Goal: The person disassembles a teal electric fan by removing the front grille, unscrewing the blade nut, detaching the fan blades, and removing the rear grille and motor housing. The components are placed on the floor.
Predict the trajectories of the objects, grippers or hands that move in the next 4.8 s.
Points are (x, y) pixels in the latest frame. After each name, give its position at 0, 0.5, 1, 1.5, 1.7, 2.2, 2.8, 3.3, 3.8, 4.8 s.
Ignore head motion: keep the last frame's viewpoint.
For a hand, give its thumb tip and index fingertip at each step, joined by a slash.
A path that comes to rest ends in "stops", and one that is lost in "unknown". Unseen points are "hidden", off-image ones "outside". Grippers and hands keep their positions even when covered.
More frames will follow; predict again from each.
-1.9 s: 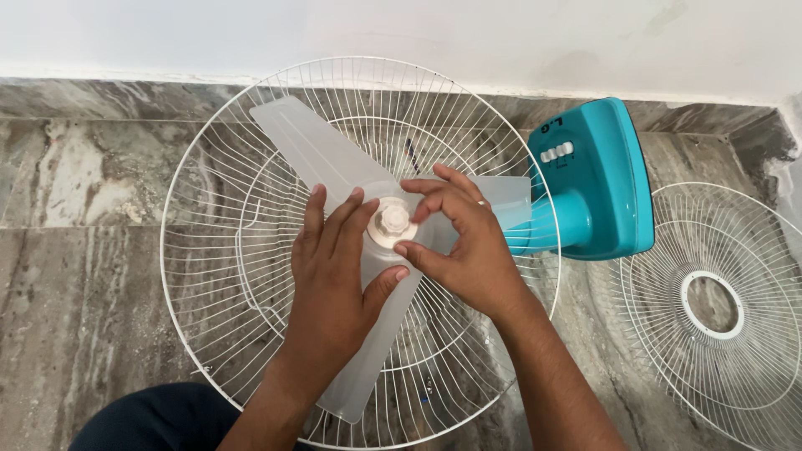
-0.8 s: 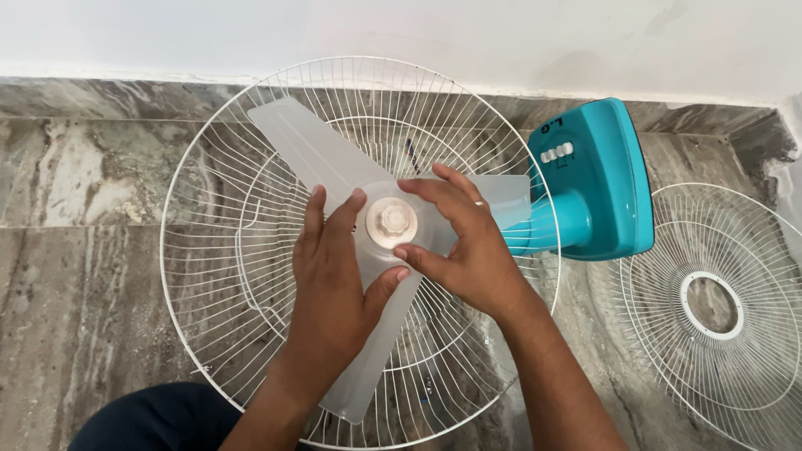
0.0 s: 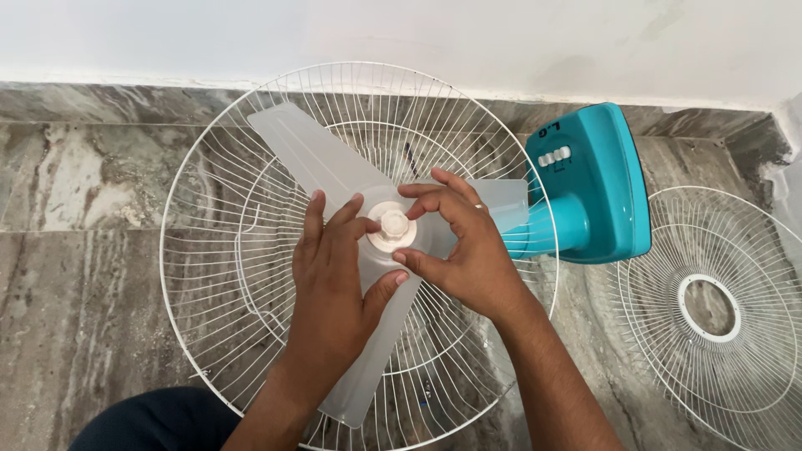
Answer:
right hand: (392, 261)/(408, 222) (391, 263)/(394, 201) (390, 263)/(407, 222) (390, 261)/(402, 214) (386, 257)/(403, 212) (400, 259)/(415, 217) (396, 261)/(400, 207) (395, 259)/(418, 215) (397, 263)/(403, 211) (396, 259)/(406, 214)

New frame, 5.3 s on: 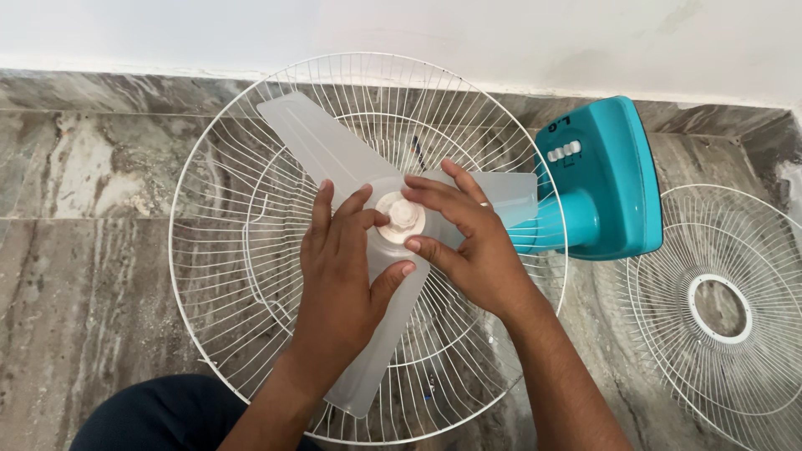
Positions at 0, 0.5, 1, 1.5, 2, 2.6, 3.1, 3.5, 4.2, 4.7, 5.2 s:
right hand: (403, 249)/(403, 194) (405, 251)/(411, 208) (402, 254)/(419, 224) (400, 256)/(406, 204) (402, 255)/(413, 209) (402, 255)/(415, 216) (403, 255)/(418, 217) (404, 253)/(419, 217) (401, 254)/(407, 198) (401, 254)/(415, 203) (402, 255)/(411, 207)

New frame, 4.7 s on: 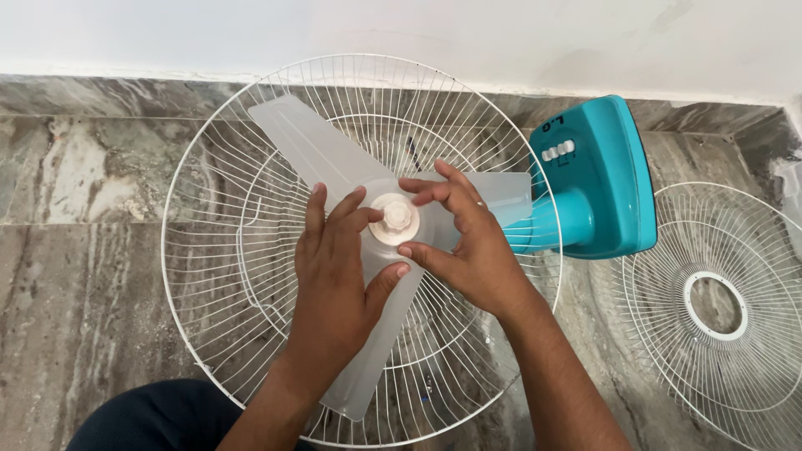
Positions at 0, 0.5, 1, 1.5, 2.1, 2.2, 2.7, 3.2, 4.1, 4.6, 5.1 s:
white plastic blade nut: (395, 218) (393, 219) (395, 220) (394, 219) (395, 219) (396, 218) (396, 219) (398, 215) (412, 229) (464, 257) (695, 333)
left hand: (406, 266)/(375, 213) (406, 266)/(372, 209) (405, 267)/(359, 201) (405, 266)/(368, 202) (404, 266)/(377, 210) (404, 266)/(379, 207) (406, 268)/(371, 206) (407, 267)/(374, 211) (403, 263)/(397, 219) (458, 309)/(455, 254) (740, 411)/(747, 337)
right hand: (395, 255)/(409, 204) (396, 257)/(404, 208) (395, 256)/(396, 201) (395, 255)/(396, 197) (394, 249)/(395, 203) (394, 244)/(396, 203) (393, 240)/(400, 204) (393, 235)/(403, 201) (417, 252)/(420, 207) (476, 291)/(482, 245) (726, 377)/(732, 328)

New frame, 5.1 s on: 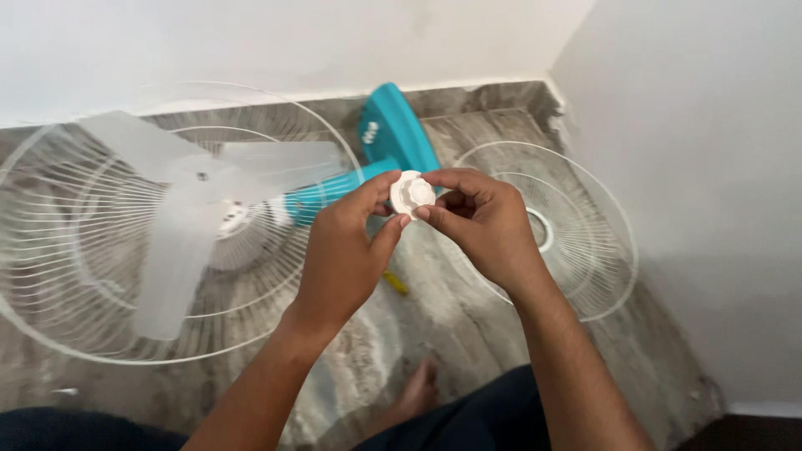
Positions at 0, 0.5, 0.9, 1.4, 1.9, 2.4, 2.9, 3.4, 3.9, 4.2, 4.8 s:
white plastic blade nut: (412, 195) (481, 211) (471, 237) (496, 241) (500, 251) stops
translucent three-blade fan propeller: (200, 183) (200, 183) (200, 183) (200, 183) (200, 183) (200, 183) (200, 183) (200, 183) (201, 167) (202, 169) (214, 169)
left hand: (409, 216)/(399, 171) (484, 225)/(481, 192) (479, 243)/(472, 219) (488, 246)/(492, 239) (488, 243)/(492, 226) (429, 211)/(433, 182) (236, 188)/(227, 158) (221, 188)/(196, 146) (200, 169)/(196, 149) (158, 158)/(99, 129) (210, 179)/(225, 178)
right hand: (422, 211)/(422, 182) (492, 218)/(495, 205) (479, 246)/(484, 234) (495, 250)/(508, 241) (496, 243)/(516, 231) (481, 197)/(489, 182) (295, 177)/(300, 156) (213, 190)/(214, 150) (227, 195)/(220, 158) (227, 197)/(226, 161) (231, 196)/(228, 159)

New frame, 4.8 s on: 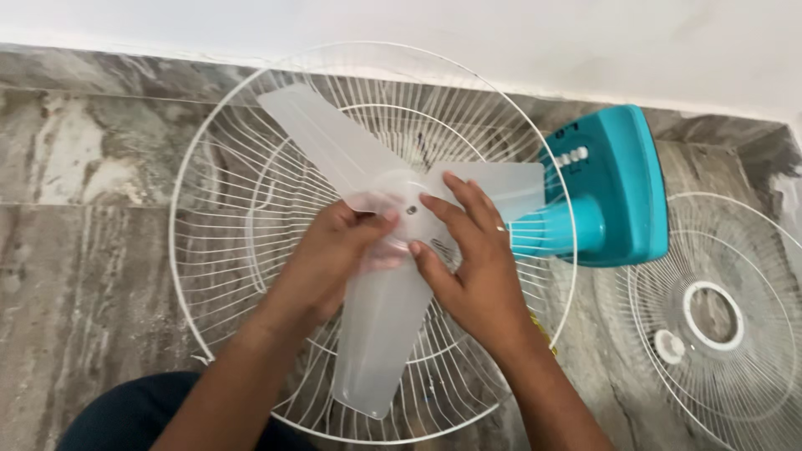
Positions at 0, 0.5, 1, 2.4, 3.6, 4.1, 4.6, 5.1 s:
translucent three-blade fan propeller: (409, 213) (405, 218) (409, 215) (419, 209) (595, 216) outside (736, 336) (708, 333)
left hand: (392, 215)/(404, 213) (386, 211)/(399, 205) (388, 209)/(406, 203) (402, 212)/(418, 212) (563, 366)/(549, 318) (766, 403)/(751, 349) (705, 385)/(718, 358) (690, 372)/(709, 359)
right hand: (414, 248)/(424, 198) (412, 250)/(421, 199) (414, 242)/(424, 192) (423, 236)/(432, 187) (659, 339)/(656, 315) outside (746, 367)/(737, 365) (742, 366)/(749, 375)

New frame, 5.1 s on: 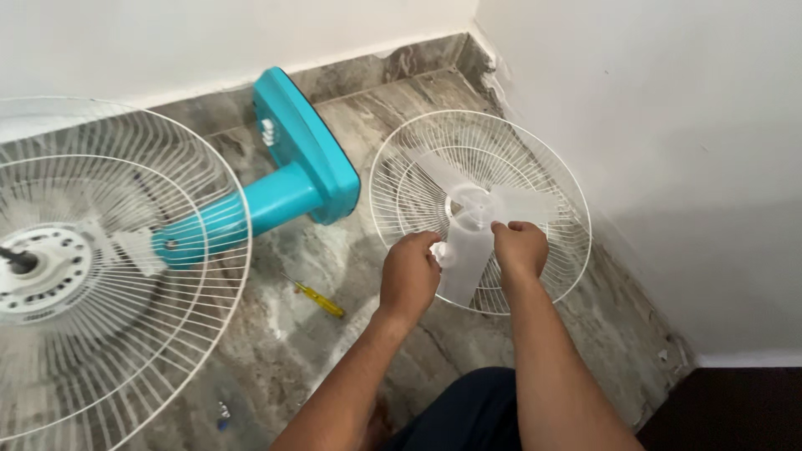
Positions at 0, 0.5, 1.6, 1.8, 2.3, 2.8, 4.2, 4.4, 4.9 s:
white wire rear grille with perforated hub: (33, 269) (33, 269) (33, 269) (33, 269) (33, 269) (33, 269) (23, 279) (23, 279) (14, 282)
left hand: (430, 255)/(438, 236) (356, 240)/(355, 214) outside outside (21, 351)/outside (0, 336)/outside outside outside outside
right hand: (495, 224)/(509, 227) (466, 207)/(477, 201) (65, 295)/(69, 269) (69, 315)/(67, 267) (71, 332)/(62, 285) (74, 327)/(67, 283) (218, 238)/(227, 175) (213, 233)/(220, 175) (211, 226)/(227, 175)

